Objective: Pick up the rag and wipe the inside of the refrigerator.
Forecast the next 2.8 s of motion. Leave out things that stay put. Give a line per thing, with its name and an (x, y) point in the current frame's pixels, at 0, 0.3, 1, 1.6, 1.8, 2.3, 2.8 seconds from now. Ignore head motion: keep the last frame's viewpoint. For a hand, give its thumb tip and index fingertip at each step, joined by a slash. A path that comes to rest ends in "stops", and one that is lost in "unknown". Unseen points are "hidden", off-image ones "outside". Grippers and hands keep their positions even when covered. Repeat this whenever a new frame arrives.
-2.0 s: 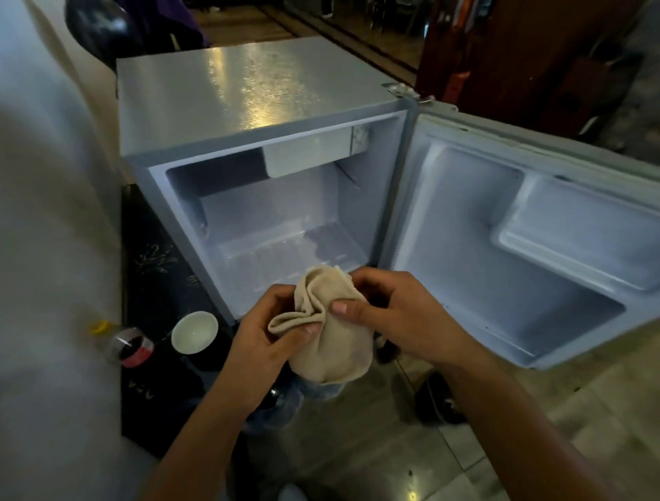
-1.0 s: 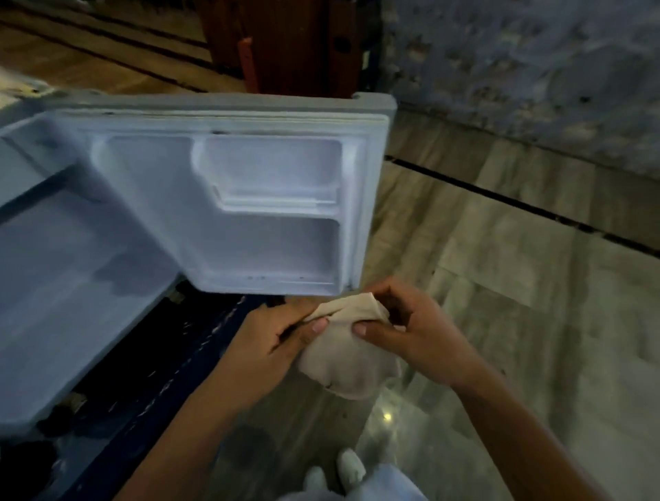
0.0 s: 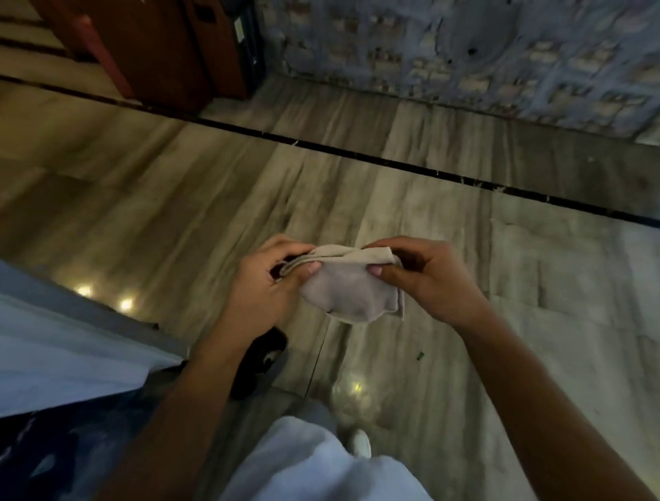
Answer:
beige rag: (345, 282) (323, 188) (169, 87) (6, 161) outside outside outside
left hand: (315, 265)/(318, 252) (294, 181)/(298, 170) (148, 87)/(146, 80) (2, 184)/outside outside outside outside
right hand: (374, 269)/(364, 248) (342, 178)/(338, 171) (173, 74)/(167, 74) outside outside outside outside

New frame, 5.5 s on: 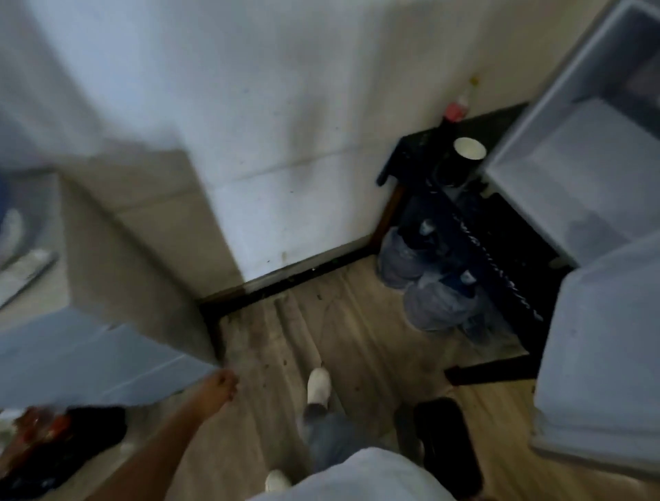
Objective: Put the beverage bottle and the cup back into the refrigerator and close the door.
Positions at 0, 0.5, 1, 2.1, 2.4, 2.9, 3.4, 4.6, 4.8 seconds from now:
cola bottle with yellow cap: (455, 114) (455, 114) (455, 114) (471, 118) (518, 141) (579, 147) (569, 156) (564, 155) (564, 155)
black cup with white interior: (464, 158) (464, 158) (464, 158) (475, 180) (542, 214) (606, 208) (598, 216) stops

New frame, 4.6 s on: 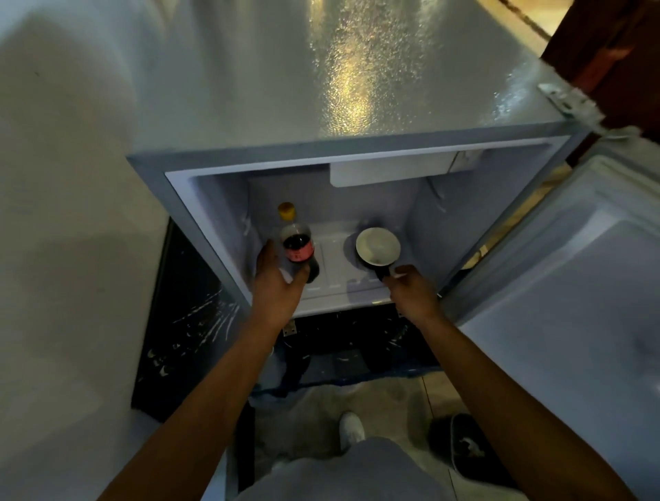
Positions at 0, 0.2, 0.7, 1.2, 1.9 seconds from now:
gray mini refrigerator door: (572, 300) (572, 300) (572, 300) (628, 469) (353, 280)
left hand: (306, 263)/(274, 240) (302, 281)/(298, 264) (291, 140)/(283, 111) (294, 149)/(287, 120) (244, 110)/(258, 98)
right hand: (382, 277)/(389, 276) (399, 291)/(398, 280) outside outside (333, 273)/(378, 163)

